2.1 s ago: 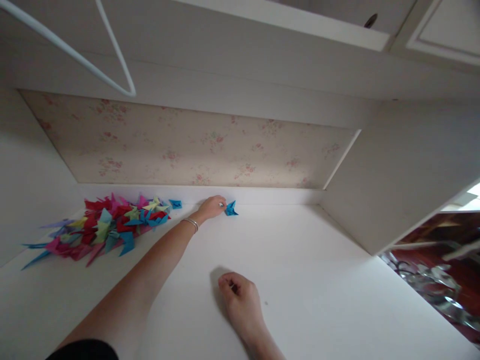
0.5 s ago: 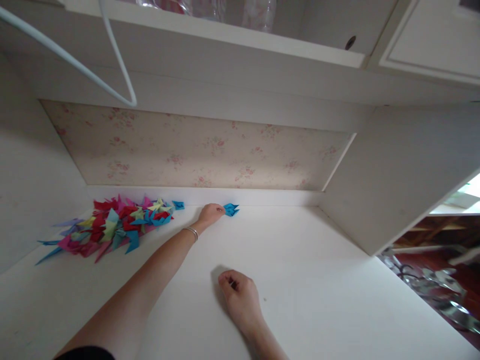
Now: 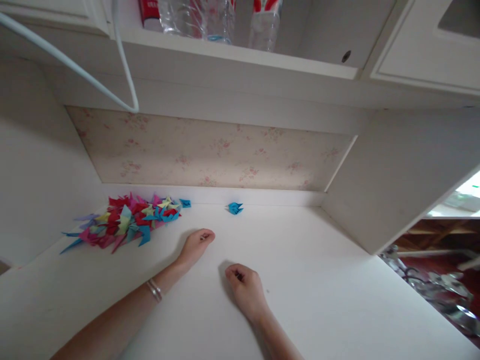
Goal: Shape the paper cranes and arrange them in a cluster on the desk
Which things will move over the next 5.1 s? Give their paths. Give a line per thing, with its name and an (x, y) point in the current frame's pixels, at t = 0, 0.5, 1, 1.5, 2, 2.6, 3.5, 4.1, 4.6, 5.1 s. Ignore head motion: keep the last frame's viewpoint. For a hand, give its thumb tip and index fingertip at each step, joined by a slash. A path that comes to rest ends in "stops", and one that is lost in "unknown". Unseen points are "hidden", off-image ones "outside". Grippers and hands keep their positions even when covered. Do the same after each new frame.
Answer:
blue paper crane: (144, 233) (144, 233) (144, 233) (144, 231) (151, 235) (166, 238) (172, 294) (174, 289) stops
left hand: (213, 235)/(215, 236) (151, 283)/(155, 283) (155, 285)/(161, 286) (161, 294)/(166, 294) (158, 294)/(164, 295) (157, 292)/(164, 292) (159, 298)/(168, 286) (159, 294)/(165, 292) (160, 295)/(166, 294) (161, 296)/(164, 299)
right hand: (230, 270)/(225, 276) (224, 282)/(222, 286) (160, 267)/(160, 266) (133, 250)/(139, 245) (150, 243)/(156, 242) (167, 248)/(166, 248) (185, 300)/(180, 303) (182, 293)/(185, 286) (185, 289)/(186, 291) (183, 290)/(185, 296)

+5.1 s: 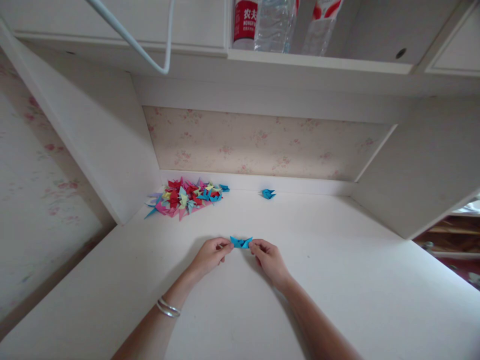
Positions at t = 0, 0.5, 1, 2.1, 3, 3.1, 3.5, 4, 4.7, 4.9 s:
blue paper crane: (241, 243) (241, 244) (241, 245) (270, 200) stops
light green paper crane: (183, 199) (183, 199) (183, 199) (183, 199) (183, 199) (183, 199) (183, 199) (183, 197) (243, 222) (258, 236)
left hand: (234, 245)/(233, 250) (234, 245)/(233, 251) (235, 247)/(234, 251) (234, 241)/(233, 250) (230, 240)/(229, 246) (225, 236)/(225, 242) (183, 207)/(181, 209) (185, 206)/(184, 207) (239, 231)/(237, 230) (253, 248)/(249, 242)
right hand: (250, 243)/(248, 249) (249, 243)/(249, 252) (252, 242)/(251, 249) (276, 200)/(275, 202) (283, 225)/(283, 223) (278, 232)/(277, 230) (269, 245)/(265, 244) (270, 242)/(266, 243) (276, 237)/(271, 242) (285, 234)/(274, 237)

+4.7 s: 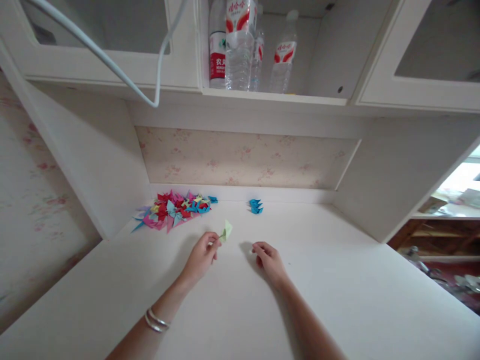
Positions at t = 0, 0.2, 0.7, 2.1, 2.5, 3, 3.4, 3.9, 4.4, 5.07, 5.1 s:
light green paper crane: (226, 232) (240, 245) (235, 254) stops
left hand: (219, 240)/(219, 240) (233, 256)/(231, 251) (226, 250)/(227, 249) (226, 250)/(227, 248) (229, 253)/(229, 254) stops
right hand: (255, 245)/(252, 250) (263, 241)/(255, 245) (246, 243)/(241, 244) (245, 246)/(244, 248) (245, 247)/(243, 248) (248, 243)/(241, 246) stops

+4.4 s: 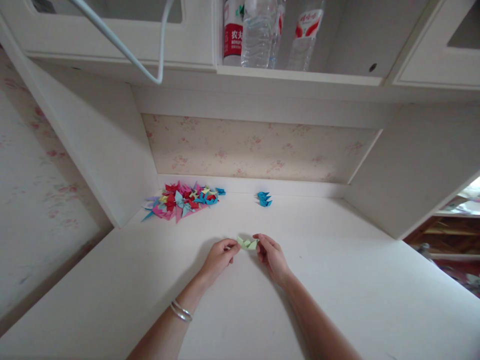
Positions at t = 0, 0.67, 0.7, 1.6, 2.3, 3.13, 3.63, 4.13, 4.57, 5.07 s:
light green paper crane: (248, 244) (248, 244) (248, 244) (244, 240) (244, 240) (243, 242) (242, 242) (253, 217) (272, 199) (275, 193)
left hand: (241, 245)/(241, 247) (242, 246)/(241, 247) (242, 245)/(241, 246) (237, 240)/(238, 243) (239, 241)/(237, 242) (238, 240)/(237, 241) (241, 242)/(238, 238) (251, 212)/(250, 213) (270, 194)/(271, 196) (273, 188)/(274, 190)
right hand: (261, 235)/(253, 238) (260, 235)/(253, 239) (260, 235)/(253, 238) (255, 239)/(252, 243) (254, 239)/(251, 245) (254, 238)/(251, 244) (255, 236)/(251, 240) (261, 232)/(255, 233) (254, 236)/(249, 241) (247, 238)/(242, 245)

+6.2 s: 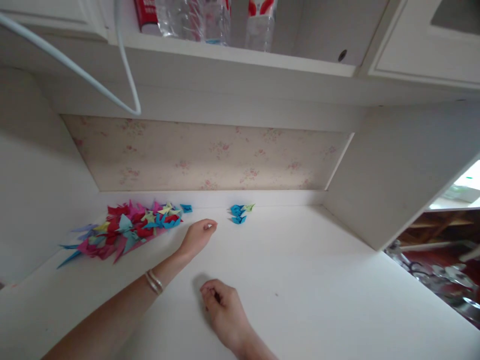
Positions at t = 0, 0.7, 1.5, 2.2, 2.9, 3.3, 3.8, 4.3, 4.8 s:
blue paper crane: (171, 223) (171, 223) (166, 220) (175, 231) (183, 279) (185, 281) (183, 281) (184, 281) (183, 278)
left hand: (215, 225)/(218, 225) (168, 305)/(177, 300) (166, 303)/(178, 296) (167, 300)/(175, 298) (160, 285)/(166, 279) (164, 294)/(172, 292) stops
right hand: (205, 289)/(198, 297) (193, 292)/(191, 297) (154, 231)/(163, 226) (174, 238)/(173, 238) (187, 284)/(191, 281) (189, 282)/(194, 273) (186, 282)/(188, 286) (186, 282)/(188, 293) (186, 284)/(187, 291)

